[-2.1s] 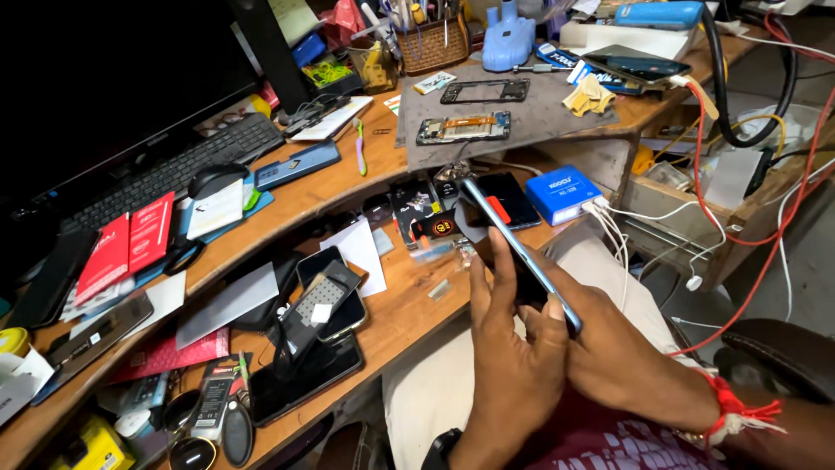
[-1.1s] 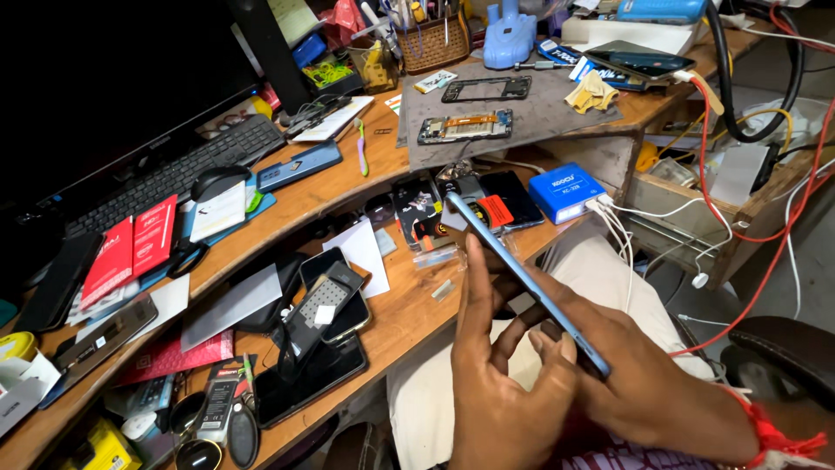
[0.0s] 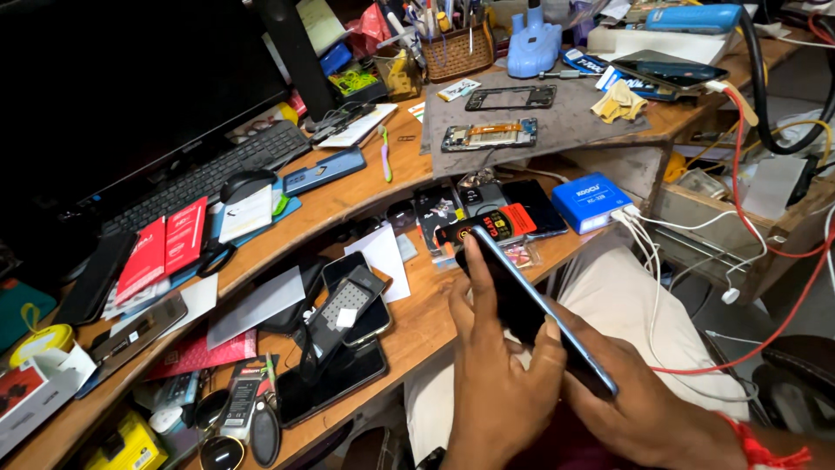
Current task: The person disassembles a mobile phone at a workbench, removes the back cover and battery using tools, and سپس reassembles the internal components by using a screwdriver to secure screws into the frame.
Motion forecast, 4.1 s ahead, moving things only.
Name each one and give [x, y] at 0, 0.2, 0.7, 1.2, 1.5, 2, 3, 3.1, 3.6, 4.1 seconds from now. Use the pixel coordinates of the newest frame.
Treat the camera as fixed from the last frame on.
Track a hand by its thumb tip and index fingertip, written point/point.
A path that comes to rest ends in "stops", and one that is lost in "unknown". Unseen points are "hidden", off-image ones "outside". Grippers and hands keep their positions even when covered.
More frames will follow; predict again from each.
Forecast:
smartphone body with black screen: [535, 313] [527, 324] [537, 342] [519, 305] [524, 322] [527, 342] [532, 361] [531, 361] [543, 353] [556, 368]
blue phone back cover with dark inside: [545, 309] [536, 321] [546, 338] [527, 302] [532, 319] [535, 338] [538, 358] [537, 357] [556, 352] [565, 367]
left hand: [555, 326]/[457, 241] [547, 327]/[440, 242] [548, 340]/[448, 255] [523, 308]/[443, 238] [522, 315]/[443, 254] [500, 313]/[439, 255] [453, 300]/[461, 284] [448, 298]/[461, 286] [521, 322]/[508, 297] [535, 340]/[532, 319]
right hand: [556, 370]/[543, 301] [552, 380]/[536, 311] [561, 402]/[534, 325] [550, 366]/[527, 293] [548, 384]/[526, 311] [555, 410]/[530, 331] [556, 415]/[535, 336] [554, 413]/[533, 336] [547, 426]/[522, 383] [545, 416]/[533, 391]

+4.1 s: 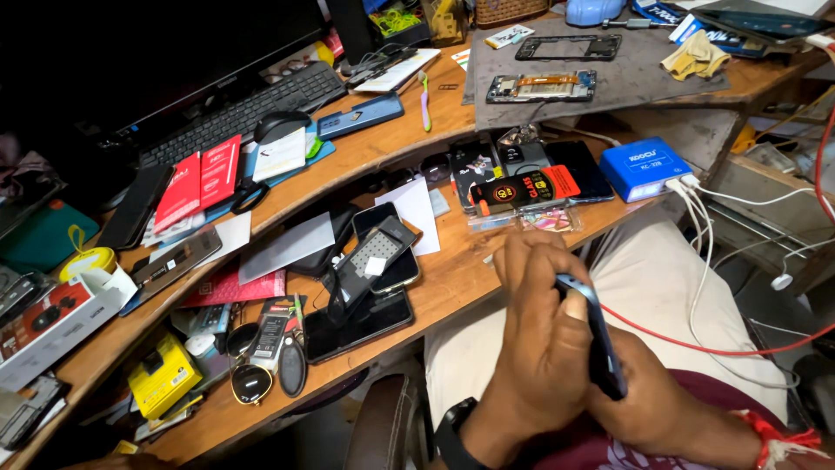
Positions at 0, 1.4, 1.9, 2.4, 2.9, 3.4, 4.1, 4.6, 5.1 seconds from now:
smartphone body with black screen: [595, 334] [662, 379] [661, 372] [638, 152] [637, 46] [636, 85] [604, 118] [533, 78] [533, 85]
blue phone back cover with dark inside: [605, 334] [680, 384] [709, 398] [674, 167] [686, 87] [649, 84] [625, 118] [560, 75] [561, 81]
left hand: [586, 299]/[582, 279] [681, 356]/[668, 335] [704, 376]/[668, 342] [684, 149]/[655, 135] [742, 87]/[697, 62] [643, 157]/[595, 53] [621, 205]/[563, 91] [590, 132]/[516, 58] [577, 148]/[490, 64]
right hand: [572, 381]/[561, 356] [605, 383]/[591, 374] [593, 314]/[566, 319] [599, 116]/[558, 118] outside outside [611, 58]/[588, 33] [564, 117]/[537, 77] [564, 122]/[542, 89]

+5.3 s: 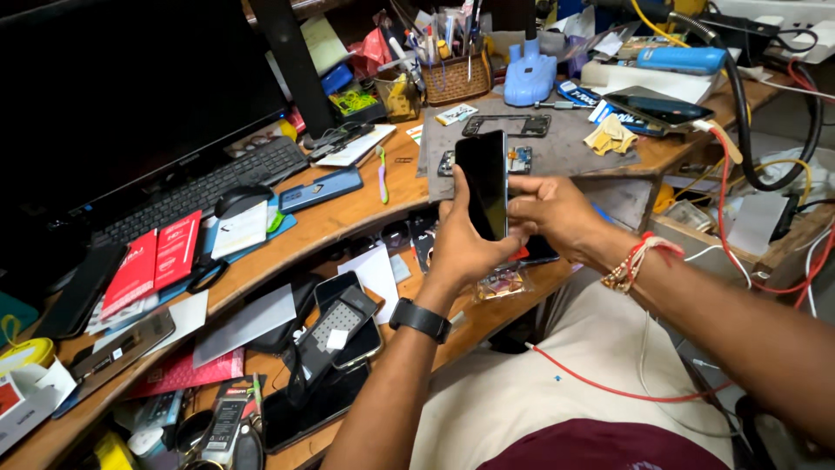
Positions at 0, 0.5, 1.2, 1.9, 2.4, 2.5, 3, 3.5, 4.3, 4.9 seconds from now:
smartphone body with black screen: [483, 185] [502, 205] [513, 213] [489, 198] [507, 221] [508, 240] [512, 274] [543, 287] [524, 293] [512, 302]
blue phone back cover with dark inside: [505, 184] [523, 206] [533, 214] [508, 194] [525, 218] [528, 240] [535, 278] [571, 305] [550, 311] [540, 326]
left hand: [523, 239]/[445, 166] [526, 264]/[463, 181] [533, 274]/[484, 182] [531, 230]/[457, 189] [533, 254]/[482, 216] [533, 276]/[483, 225] [518, 339]/[485, 240] [524, 364]/[524, 244] [501, 364]/[502, 253] [495, 349]/[510, 282]
right hand: [508, 208]/[490, 188] [531, 156]/[520, 148] [551, 152]/[543, 160] [528, 248]/[510, 236] [539, 262]/[520, 246] [554, 249]/[533, 233] [568, 222]/[542, 221] [602, 243]/[563, 245] [584, 257]/[551, 249] [568, 258]/[541, 250]

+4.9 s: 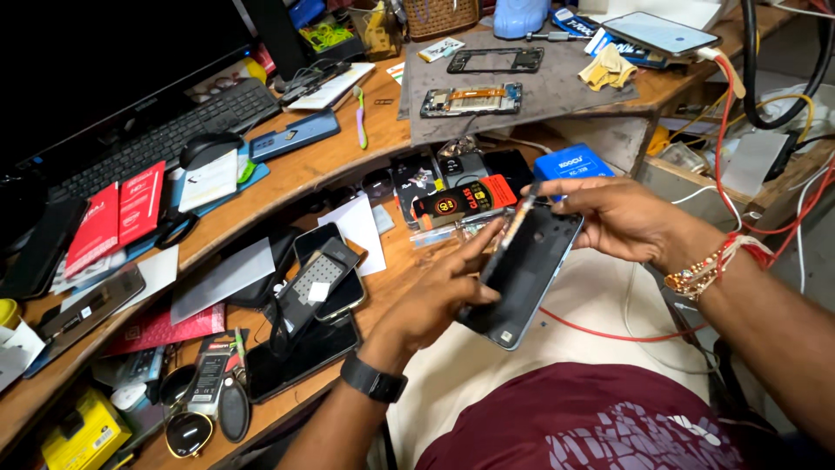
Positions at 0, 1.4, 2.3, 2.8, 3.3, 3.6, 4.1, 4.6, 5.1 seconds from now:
smartphone body with black screen: [500, 248] [383, 223] [349, 209] [355, 208] [362, 208] [382, 186] [478, 83] [499, 80] [489, 75]
blue phone back cover with dark inside: [528, 272] [416, 112] [366, 109] stops
left hand: [481, 296]/[498, 227] [325, 226]/[383, 185] [295, 217]/[350, 178] [295, 217]/[359, 176] [300, 217]/[368, 175] [330, 186]/[385, 151] [455, 91]/[439, 66] [519, 89]/[444, 54] [504, 78]/[423, 49]
right hand: [560, 201]/[531, 194] [424, 59]/[423, 62] [394, 73]/[399, 71] [401, 88]/[411, 73] [392, 72]/[397, 69] [395, 94]/[397, 85] [518, 115]/[483, 60] [538, 111]/[502, 81] [536, 76]/[520, 66]

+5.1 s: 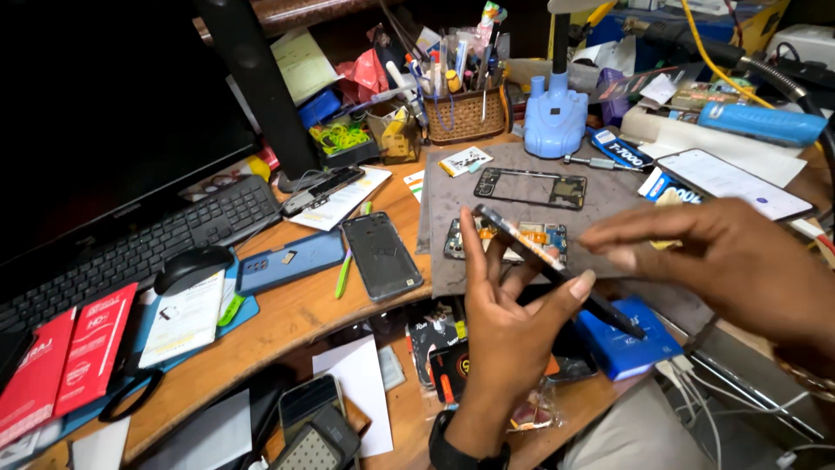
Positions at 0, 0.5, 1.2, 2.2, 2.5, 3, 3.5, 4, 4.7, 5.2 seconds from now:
smartphone body with black screen: [555, 268] [545, 264] [545, 268] [531, 266] [531, 267] [536, 271] [531, 275] [565, 401] outside outside
left hand: [581, 285]/[462, 212] [577, 291]/[446, 207] [582, 298]/[455, 202] [585, 307]/[466, 203] [585, 308]/[468, 204] [587, 320]/[477, 207] [580, 324]/[473, 211] [570, 425]/[531, 311] outside/[441, 434] outside/[440, 426]
right hand: [616, 267]/[589, 244] [570, 265]/[552, 257] [577, 271]/[561, 265] [575, 278]/[562, 275] [575, 281]/[560, 278] [570, 271]/[554, 270] [562, 274]/[551, 276] [599, 325]/[576, 268] [583, 320]/[587, 310] [603, 198]/[610, 183]

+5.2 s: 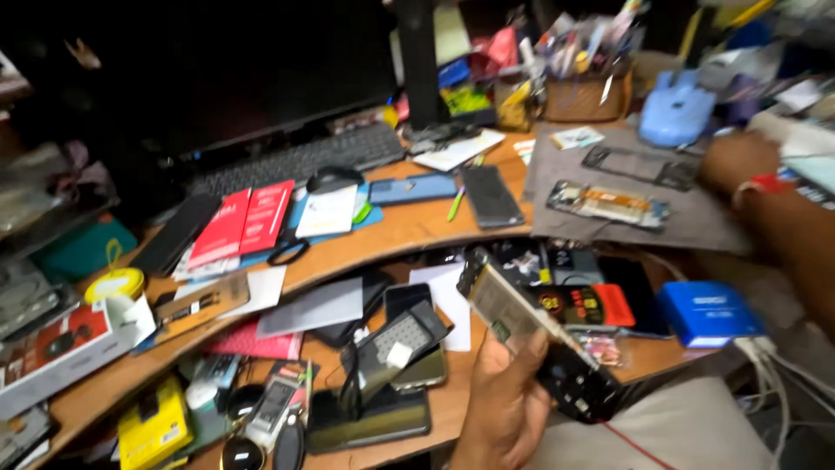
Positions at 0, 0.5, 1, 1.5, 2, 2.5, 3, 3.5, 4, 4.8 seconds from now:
smartphone body with black screen: [539, 336] [532, 309] [606, 414] [601, 444] [602, 446] [602, 444] [607, 455] [608, 458] stops
gray precision screwdriver: [731, 131] [739, 142] outside outside outside outside outside outside outside outside
left hand: [539, 337]/[529, 296] [541, 324]/[529, 284] [639, 462]/[625, 408] outside/[652, 455] outside/[635, 443] outside/[638, 452] outside/[648, 461] outside outside outside/[643, 458]
right hand: [710, 172]/[721, 158] [722, 202]/[706, 191] outside outside outside outside outside outside outside outside

